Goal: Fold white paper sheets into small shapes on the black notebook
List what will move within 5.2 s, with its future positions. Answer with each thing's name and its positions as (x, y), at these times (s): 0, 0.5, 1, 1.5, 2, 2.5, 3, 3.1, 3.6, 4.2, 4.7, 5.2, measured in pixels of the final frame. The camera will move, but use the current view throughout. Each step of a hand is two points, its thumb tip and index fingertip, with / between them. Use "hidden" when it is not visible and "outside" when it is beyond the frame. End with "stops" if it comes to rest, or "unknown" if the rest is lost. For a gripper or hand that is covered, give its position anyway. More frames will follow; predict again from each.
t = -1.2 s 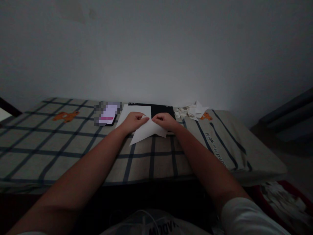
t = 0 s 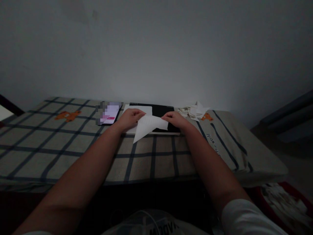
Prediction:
white paper sheet folded into a triangle: (148, 125) (147, 124) (148, 126) (151, 121) (151, 127) (151, 125) (147, 127) (147, 127) (154, 127) stops
left hand: (145, 114)/(145, 117) (144, 114)/(144, 117) (146, 115)/(146, 118) (147, 117)/(147, 108) (151, 120)/(152, 110) (151, 120)/(151, 109) (149, 117)/(150, 116) (149, 117)/(150, 117) (150, 118)/(151, 120) (152, 120)/(151, 120) (151, 124)/(153, 119) (151, 124)/(154, 119)
right hand: (162, 118)/(162, 121) (162, 117)/(169, 121) (161, 119)/(161, 122) (164, 116)/(163, 117) (149, 124)/(151, 118) (155, 118)/(154, 120) (154, 119)/(153, 120) (155, 117)/(154, 118) (160, 113)/(161, 117) (160, 117)/(161, 121) (162, 117)/(162, 120) (162, 119)/(163, 122)

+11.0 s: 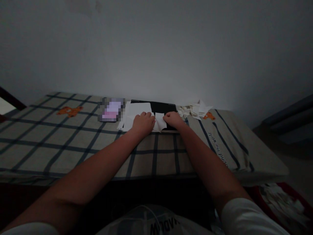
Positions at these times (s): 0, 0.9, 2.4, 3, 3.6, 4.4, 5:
small white paper strip: (160, 121) (159, 119) (159, 116) stops

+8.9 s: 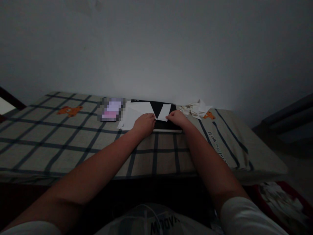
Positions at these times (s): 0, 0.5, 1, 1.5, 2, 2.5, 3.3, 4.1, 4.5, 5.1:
white paper sheet folded into a triangle: (134, 116) (132, 116) (146, 125) stops
small white paper strip: (164, 112) (161, 104) (147, 108) (153, 111) (156, 114) (157, 118) (155, 118) (155, 119) (157, 115) (157, 114)
left hand: (155, 121)/(156, 118) (156, 118)/(156, 116) (145, 105)/(145, 109) (150, 109)/(151, 109) (154, 115)/(154, 115) (155, 117)/(154, 118) (155, 117)/(153, 118) (155, 117)/(153, 118) (157, 121)/(156, 107) (152, 114)/(150, 115)
right hand: (167, 118)/(169, 121) (167, 112)/(167, 112) (159, 116)/(157, 109) (160, 112)/(159, 114) (161, 111)/(162, 112) (159, 113)/(162, 116) (159, 114)/(160, 117) (159, 115)/(158, 116) (162, 111)/(161, 112) (162, 112)/(161, 113)

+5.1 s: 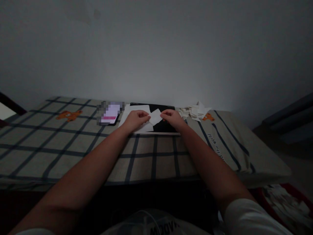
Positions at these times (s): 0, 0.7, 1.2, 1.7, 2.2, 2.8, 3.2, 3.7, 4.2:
left hand: (151, 117)/(149, 118) (150, 115)/(148, 118) (151, 116)/(150, 119) (151, 120)/(151, 120) (151, 115)/(151, 115) (151, 115)/(153, 115) (153, 118)/(154, 114) (155, 120)/(153, 120) (157, 123)/(152, 122)
right hand: (161, 115)/(160, 116) (161, 115)/(160, 115) (162, 113)/(161, 114) (162, 113)/(161, 114) (161, 115)/(160, 116) (158, 117)/(158, 119) (160, 114)/(161, 117) (156, 119)/(155, 120) (155, 120)/(154, 123)

